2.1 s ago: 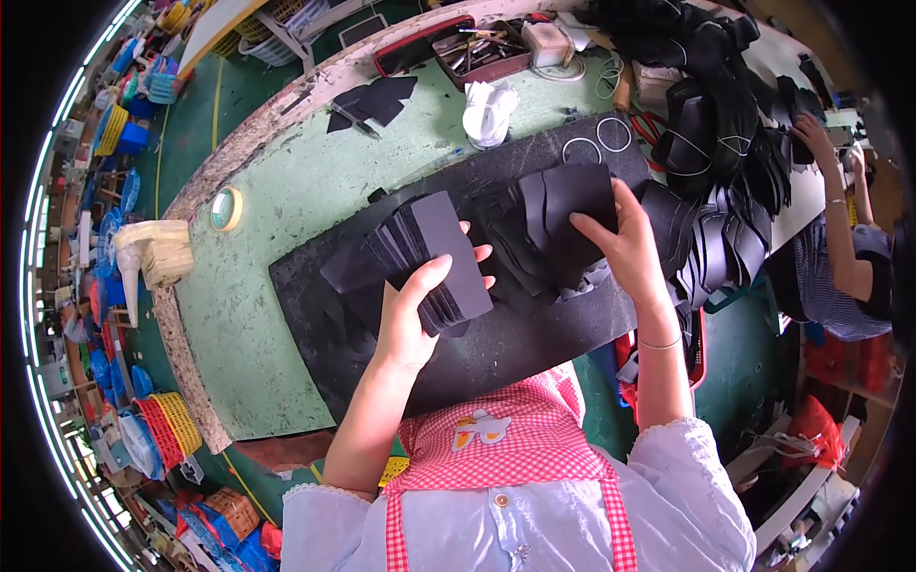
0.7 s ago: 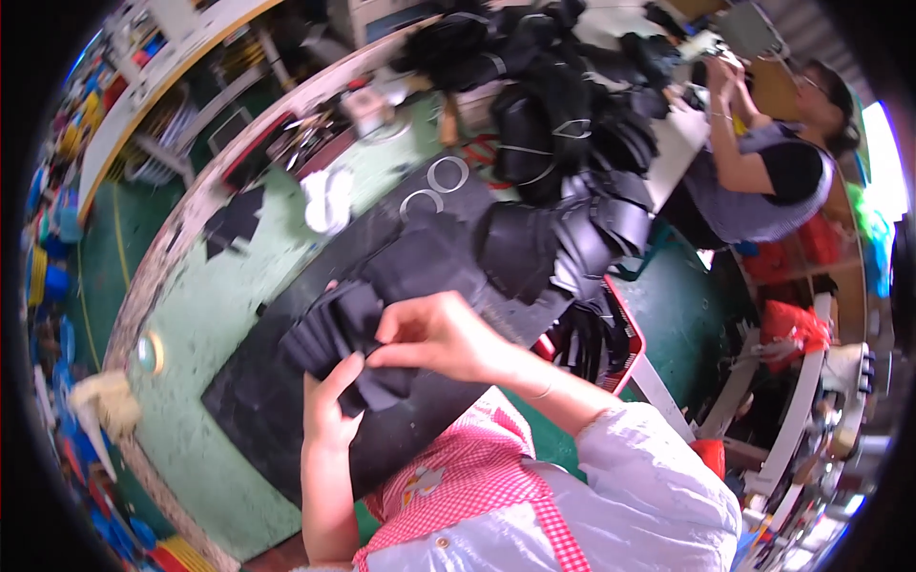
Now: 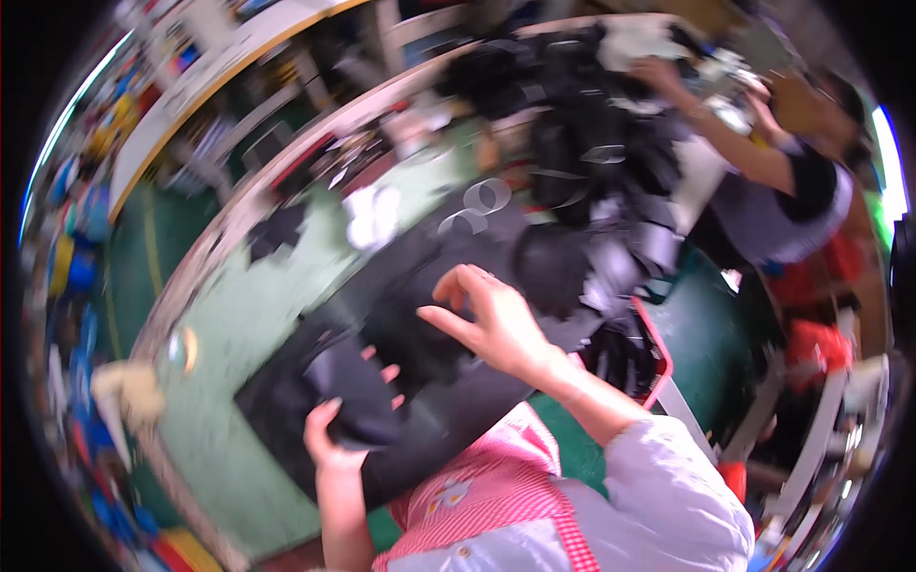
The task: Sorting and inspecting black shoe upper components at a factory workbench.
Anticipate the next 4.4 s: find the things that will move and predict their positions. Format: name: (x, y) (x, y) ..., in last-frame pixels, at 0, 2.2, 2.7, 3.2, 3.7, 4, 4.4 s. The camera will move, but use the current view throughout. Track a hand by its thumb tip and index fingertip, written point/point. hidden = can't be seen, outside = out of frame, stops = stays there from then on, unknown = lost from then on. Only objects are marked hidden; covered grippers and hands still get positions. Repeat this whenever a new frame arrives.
stack of black leather pieces: (351, 389) (289, 440) (284, 441) (282, 438) (276, 442) (272, 440) (279, 436)
left hand: (328, 404)/(354, 349) (291, 456)/(288, 431) (289, 452)/(290, 427) (281, 453)/(284, 420) (271, 452)/(287, 402) (261, 449)/(275, 402) (270, 445)/(287, 402)
right hand: (422, 327)/(446, 305) (330, 369)/(358, 369) (327, 377)/(341, 357) (331, 368)/(341, 357) (340, 361)/(348, 345) (330, 367)/(347, 336) (347, 378)/(336, 334)

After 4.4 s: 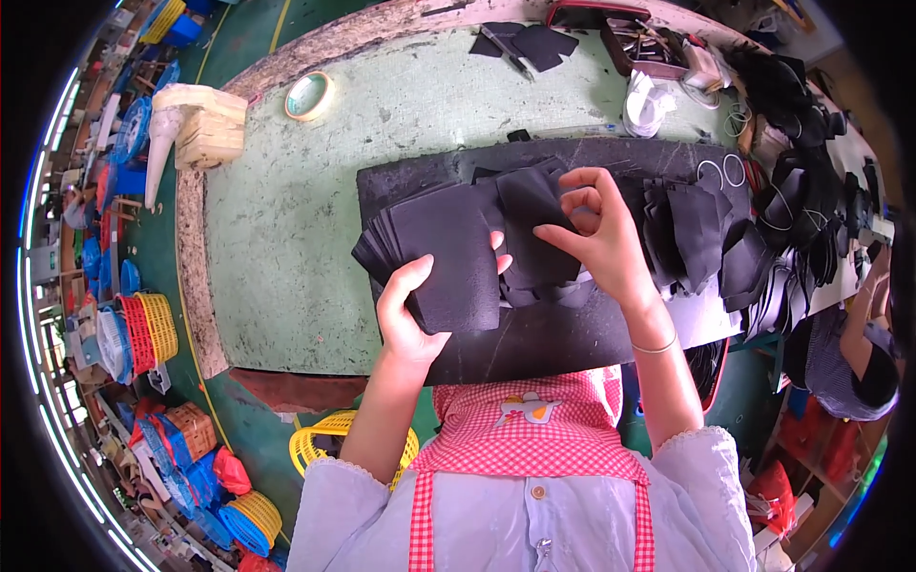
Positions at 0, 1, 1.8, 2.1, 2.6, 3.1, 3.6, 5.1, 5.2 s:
stack of black leather pieces: (432, 255) (440, 254) (425, 255) (426, 256) (424, 261) (425, 245) (434, 249) (644, 229) (644, 228)
black leather piece: hidden (508, 259) (542, 230) hidden hidden hidden hidden hidden hidden
black leather piece: hidden hidden hidden (485, 256) (489, 267) (454, 281) (447, 279) hidden hidden
left hand: (414, 260)/(469, 218) (453, 273)/(471, 234) (413, 282)/(437, 241) (447, 272)/(465, 232) (435, 268)/(478, 242) (381, 269)/(429, 239) (381, 246)/(435, 221) (683, 241)/(650, 190) (687, 248)/(652, 187)
right hand: (542, 233)/(562, 182) (530, 233)/(542, 244) (544, 222)/(553, 194) (510, 243)/(529, 238) (521, 241)/(527, 243) (498, 246)/(501, 237) (508, 253)/(526, 251) (681, 271)/(679, 261) (686, 270)/(681, 265)

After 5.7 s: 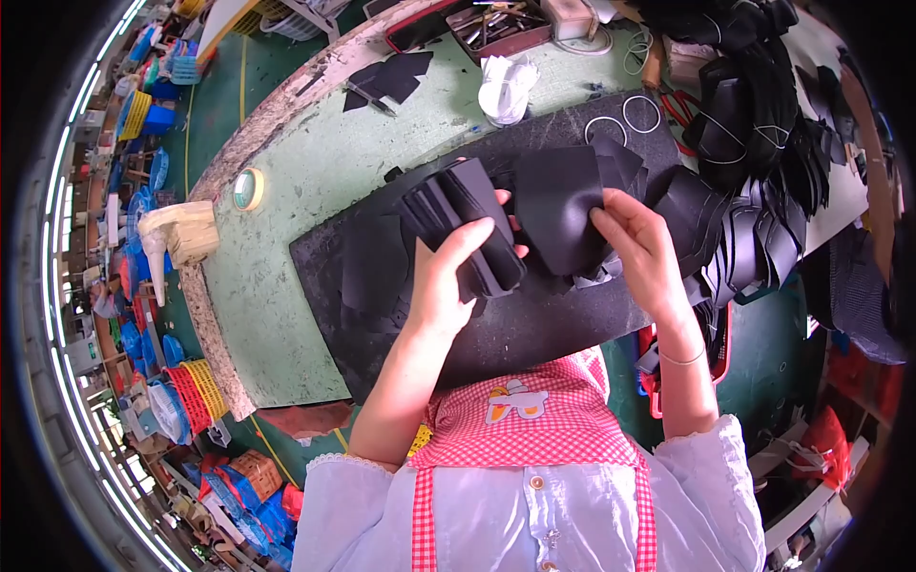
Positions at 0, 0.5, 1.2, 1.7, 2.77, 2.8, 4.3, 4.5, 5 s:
stack of black leather pieces: (461, 226) (495, 230) (481, 228) (490, 228) (497, 234) (492, 231) (300, 314) (330, 307) (335, 292)
black leather piece: (558, 209) (598, 180) hidden hidden hidden hidden hidden hidden hidden
black leather piece: hidden hidden hidden hidden hidden hidden (415, 262) (395, 270) hidden
left hand: (479, 224)/(485, 184) (516, 229)/(513, 198) (513, 222)/(507, 186) (515, 220)/(517, 196) (492, 209)/(523, 195) (506, 217)/(527, 198) (289, 316)/(310, 268) (321, 316)/(333, 280) (345, 306)/(348, 273)
right hand: (593, 215)/(581, 209) (549, 245)/(562, 238) (591, 212)/(620, 189) (612, 219)/(620, 197) (543, 249)/(540, 245) (543, 247)/(541, 246) (425, 254)/(442, 235) (387, 281)/(409, 250) (384, 280)/(407, 282)

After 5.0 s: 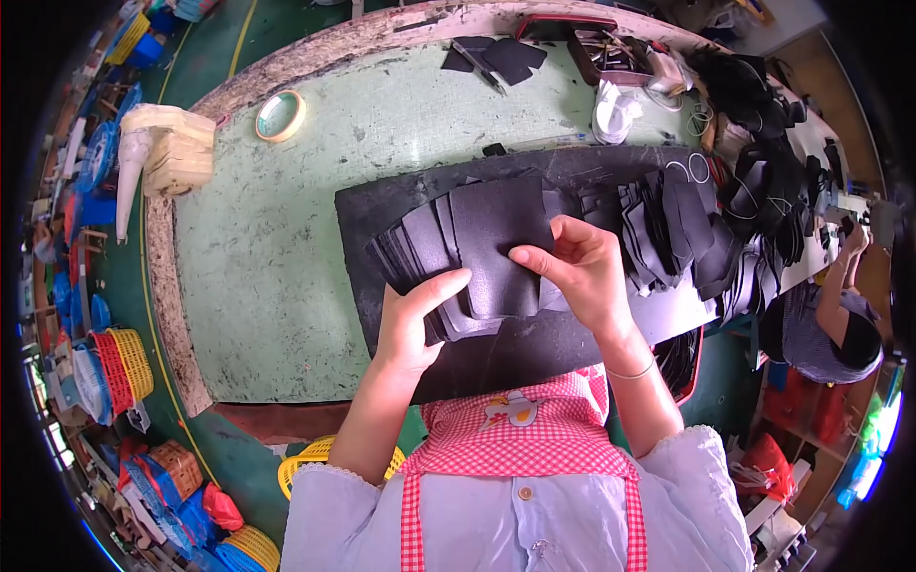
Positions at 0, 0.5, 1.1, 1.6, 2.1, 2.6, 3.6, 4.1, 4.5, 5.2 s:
stack of black leather pieces: (437, 257) (409, 260) (366, 261) (425, 271) (412, 266) (398, 255) (396, 252) (433, 262) (430, 266) (446, 269)
black leather piece: (501, 246) (510, 247) (524, 241) hidden hidden hidden hidden hidden hidden hidden
black leather piece: hidden hidden hidden (488, 258) (511, 258) (515, 232) hidden hidden hidden hidden
black leather piece: hidden hidden hidden hidden hidden hidden hidden (458, 255) (496, 243) hidden
left hand: (455, 276)/(456, 239) (419, 277)/(416, 239) (360, 286)/(365, 225) (452, 286)/(450, 248) (431, 283)/(418, 254) (413, 268)/(411, 237) (388, 268)/(400, 235) (444, 272)/(447, 239) (441, 287)/(445, 246) (454, 274)/(463, 243)
right hand: (512, 255)/(534, 261) (518, 244)/(527, 256) (531, 241)/(534, 218) (512, 253)/(520, 249) (529, 246)/(521, 222) (525, 232)/(549, 215) (535, 231)/(551, 213) (498, 250)/(514, 237) (524, 233)/(529, 243) (519, 244)/(527, 234)

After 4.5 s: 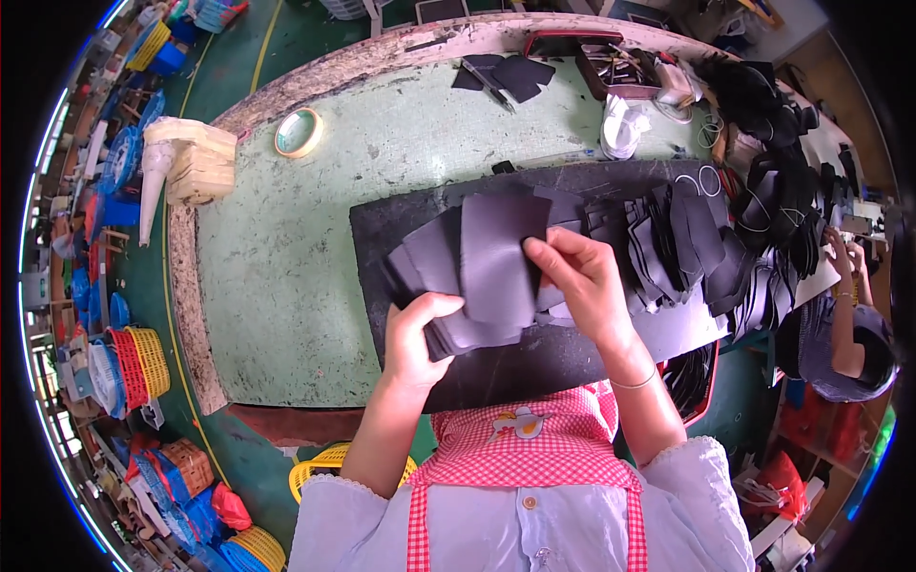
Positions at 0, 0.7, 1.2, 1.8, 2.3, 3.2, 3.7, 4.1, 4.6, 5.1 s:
stack of black leather pieces: (437, 279) (451, 282) (425, 280) (443, 296) (383, 292) (639, 233) (668, 238) (651, 227) (645, 225) (658, 235)
black leather piece: hidden (489, 256) (528, 253) (530, 221) hidden hidden hidden hidden hidden hidden
black leather piece: hidden hidden hidden hidden hidden hidden (701, 250) (700, 227) hidden hidden
black leather piece: hidden hidden hidden hidden hidden hidden hidden hidden (694, 234) (716, 225)
left hand: (446, 300)/(453, 259) (459, 287)/(469, 256) (423, 294)/(456, 237) (435, 296)/(478, 234) (381, 284)/(387, 217) (673, 227)/(653, 199) (698, 240)/(676, 195) (681, 225)/(656, 181) stops
right hand: (529, 248)/(535, 258) (523, 258)/(531, 249) (549, 246)/(561, 243) (501, 266)/(501, 266) (521, 268)/(547, 248) (691, 262)/(704, 243) (702, 256)/(700, 256) (700, 246)/(705, 239) (702, 245)/(697, 252) (706, 244)/(706, 235)

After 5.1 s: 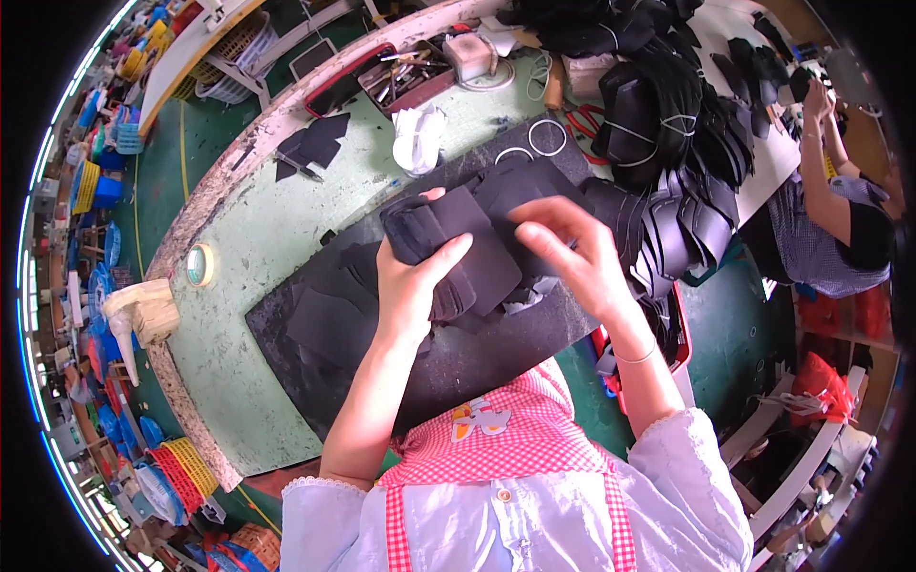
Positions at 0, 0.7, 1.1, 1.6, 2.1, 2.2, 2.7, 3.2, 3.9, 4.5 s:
stack of black leather pieces: (448, 255) (475, 260) (416, 273) (298, 351) (291, 368) (285, 369) (288, 361) (283, 356) stops
black leather piece: hidden hidden hidden hidden (310, 337) (318, 331) (328, 345) (334, 333) (340, 319) hidden
left hand: (467, 239)/(441, 198) (495, 257)/(485, 198) (402, 263)/(427, 212) (257, 349)/(273, 309) (279, 358)/(298, 330) (277, 355)/(295, 331) (293, 351)/(302, 331) (299, 350)/(292, 327) (281, 354)/(280, 323) (280, 349)/(280, 328)
right hand: (520, 234)/(528, 219) (487, 278)/(507, 278) (517, 231)/(540, 213) (344, 320)/(356, 303) (332, 344)/(354, 345) (334, 334)/(355, 338) (336, 331)/(358, 332) (342, 326)/(364, 332) (340, 324)/(352, 306) (328, 332)/(339, 317)

